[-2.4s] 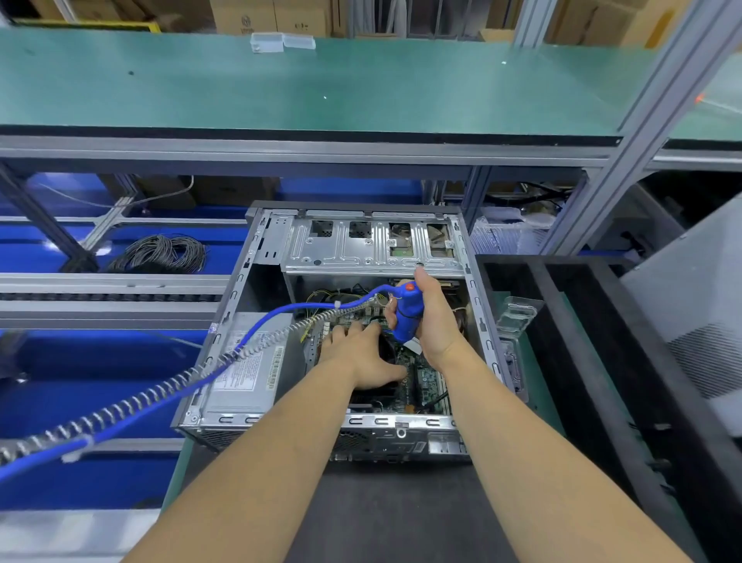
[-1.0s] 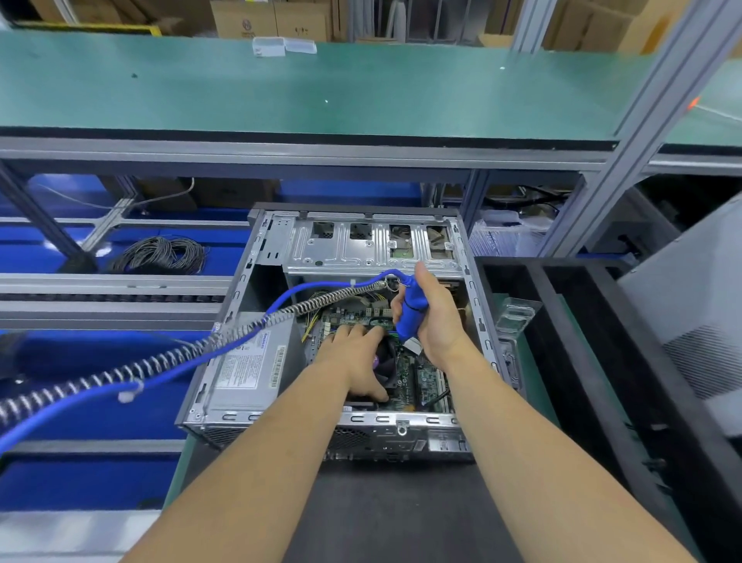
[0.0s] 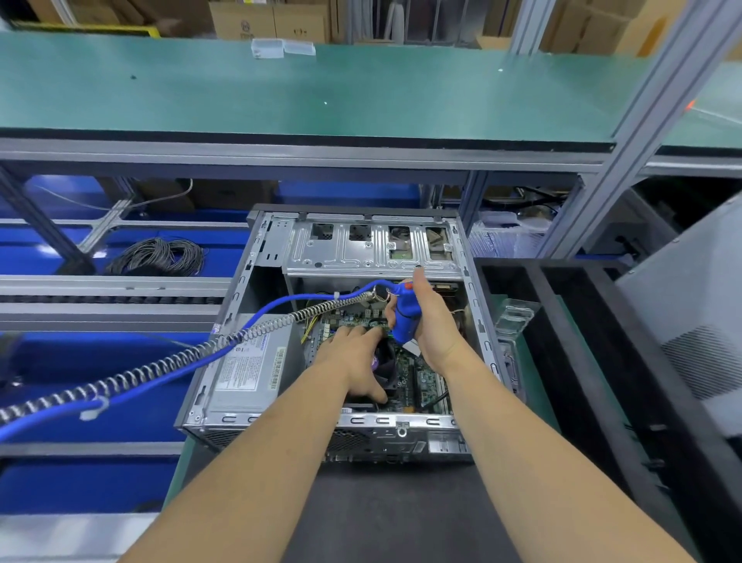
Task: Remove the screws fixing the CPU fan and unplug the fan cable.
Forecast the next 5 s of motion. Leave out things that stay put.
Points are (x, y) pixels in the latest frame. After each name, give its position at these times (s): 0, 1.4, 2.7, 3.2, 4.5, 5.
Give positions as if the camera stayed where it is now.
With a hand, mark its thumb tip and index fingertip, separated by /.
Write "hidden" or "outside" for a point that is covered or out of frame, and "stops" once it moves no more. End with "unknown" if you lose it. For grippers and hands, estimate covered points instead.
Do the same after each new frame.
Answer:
blue electric screwdriver: (406, 316) (415, 328) (413, 332) (394, 286) (336, 503) (336, 503)
left hand: (386, 401)/(381, 332) (384, 402)/(383, 340) (385, 400)/(381, 344) (388, 353)/(385, 373) (406, 324)/(399, 313) (412, 366)/(402, 337)
right hand: (408, 268)/(390, 308) (418, 279)/(401, 320) (421, 280)/(391, 317) (384, 294)/(388, 289) (531, 459)/(551, 482) (519, 419)/(519, 422)

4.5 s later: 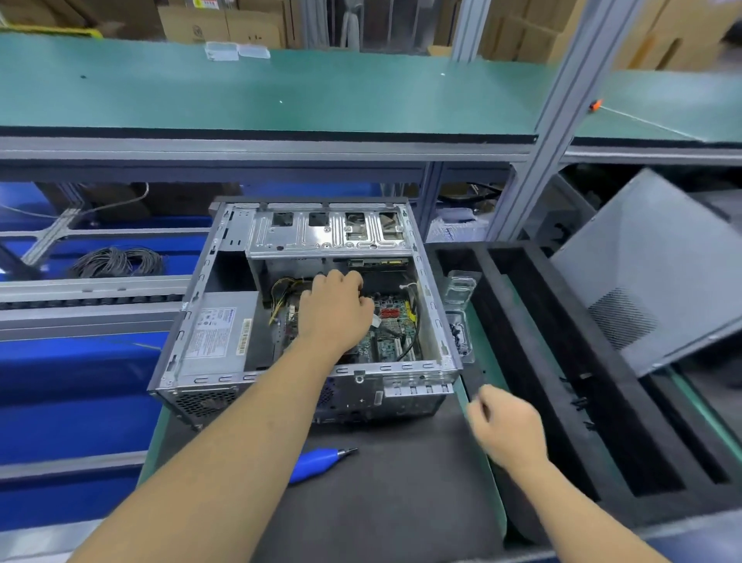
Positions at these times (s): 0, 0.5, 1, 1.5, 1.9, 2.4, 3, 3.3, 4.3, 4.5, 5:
long screwdriver with orange and black handle: hidden hidden (541, 274) (419, 145) (407, 161) (404, 171) (404, 171) (385, 173) (360, 188) (365, 188) (353, 197)
left hand: (362, 295)/(357, 286) (371, 335)/(361, 312) (347, 329)/(346, 317) (353, 365)/(342, 312) (346, 364)/(343, 313) (348, 364)/(342, 319) (348, 364)/(343, 316) (348, 365)/(343, 313) stops
right hand: (476, 405)/(493, 421) (472, 381)/(472, 385) (526, 269)/(524, 277) (407, 136)/(418, 114) (395, 156)/(444, 85) (393, 170)/(437, 105) (395, 171)/(437, 106) (372, 171)/(393, 91) (341, 85)/(369, 134) (350, 115)/(372, 131) (335, 161)/(329, 149)

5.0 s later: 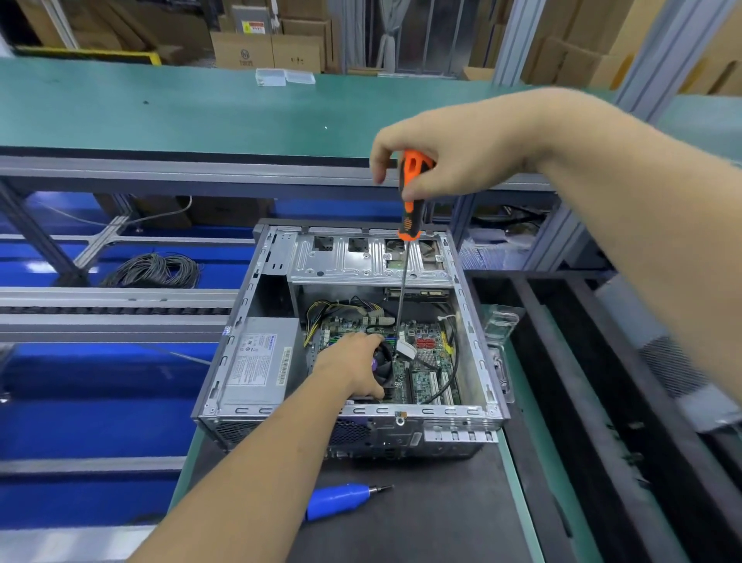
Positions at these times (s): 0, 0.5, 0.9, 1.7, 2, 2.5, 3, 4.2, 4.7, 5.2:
long screwdriver with orange and black handle: (408, 237) (432, 228) (424, 231) (422, 229) (424, 228) (413, 236) (438, 230) (421, 230) (428, 225) (411, 230)
right hand: (394, 201)/(387, 189) (408, 173)/(460, 176) (409, 179)/(433, 179) (408, 178)/(419, 181) (401, 174)/(445, 176) (404, 204)/(387, 189) (415, 185)/(472, 178) (396, 182)/(412, 168) (394, 156)/(452, 164) (399, 173)/(409, 180)

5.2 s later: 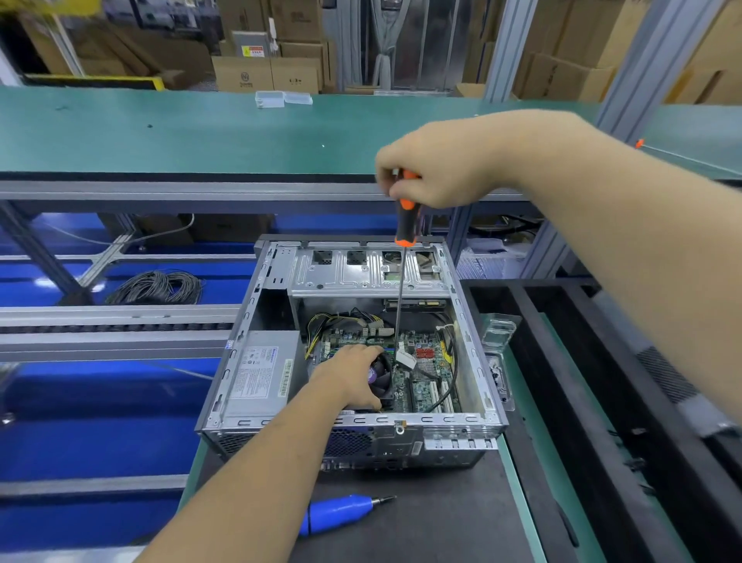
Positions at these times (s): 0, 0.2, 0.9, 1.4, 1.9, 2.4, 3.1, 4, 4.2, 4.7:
long screwdriver with orange and black handle: (405, 243) (429, 237) (424, 244) (414, 248) (414, 243) (416, 243) (441, 239) (405, 249) (416, 240) (429, 253)
right hand: (391, 190)/(401, 196) (401, 179)/(456, 189) (411, 191)/(414, 190) (401, 212)/(395, 204) (410, 209)/(397, 200) (401, 209)/(403, 189) (414, 179)/(473, 190) (397, 209)/(382, 182) (401, 199)/(405, 177) (414, 202)/(422, 184)

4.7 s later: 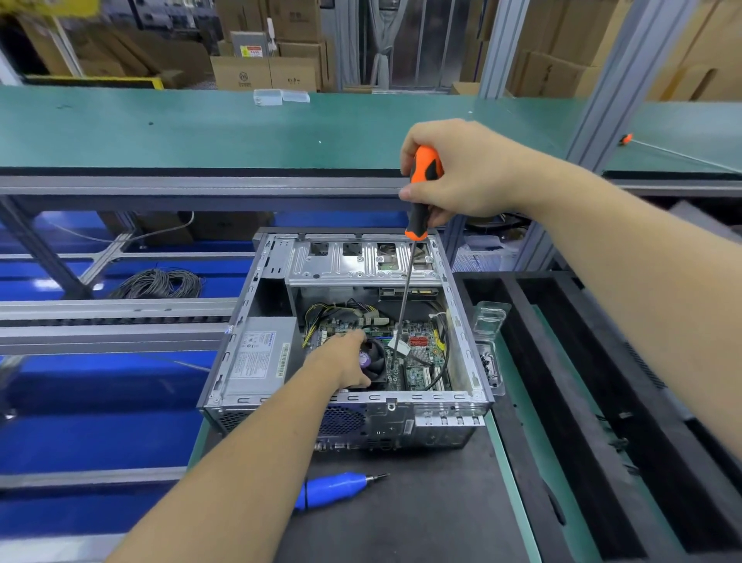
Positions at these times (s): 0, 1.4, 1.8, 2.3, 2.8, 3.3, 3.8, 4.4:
long screwdriver with orange and black handle: (416, 237) (413, 251) (405, 258) (437, 241) (406, 275) (411, 246) (410, 245) (426, 245)
right hand: (402, 189)/(409, 172) (395, 207)/(394, 199) (390, 196)/(419, 209) (427, 160)/(424, 170) (372, 167)/(405, 212) (378, 188)/(433, 205) (378, 200)/(392, 192) (398, 186)/(450, 204)

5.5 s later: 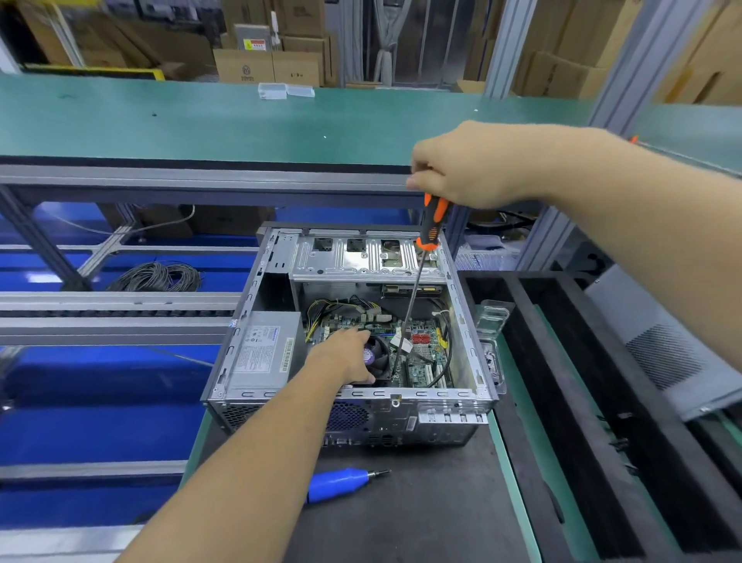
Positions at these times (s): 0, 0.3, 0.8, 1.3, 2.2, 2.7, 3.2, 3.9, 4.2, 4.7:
long screwdriver with orange and black handle: (425, 246) (446, 244) (433, 256) (435, 244) (416, 248) (423, 248) (433, 248) (433, 247) (443, 244) (431, 242)
right hand: (405, 181)/(433, 189) (419, 183)/(487, 200) (427, 215)/(441, 208) (429, 147)/(417, 178) (386, 144)/(386, 185) (414, 141)/(420, 176) (456, 113)/(426, 176) (430, 128)/(439, 172) (462, 128)/(444, 163) (432, 121)/(434, 170)

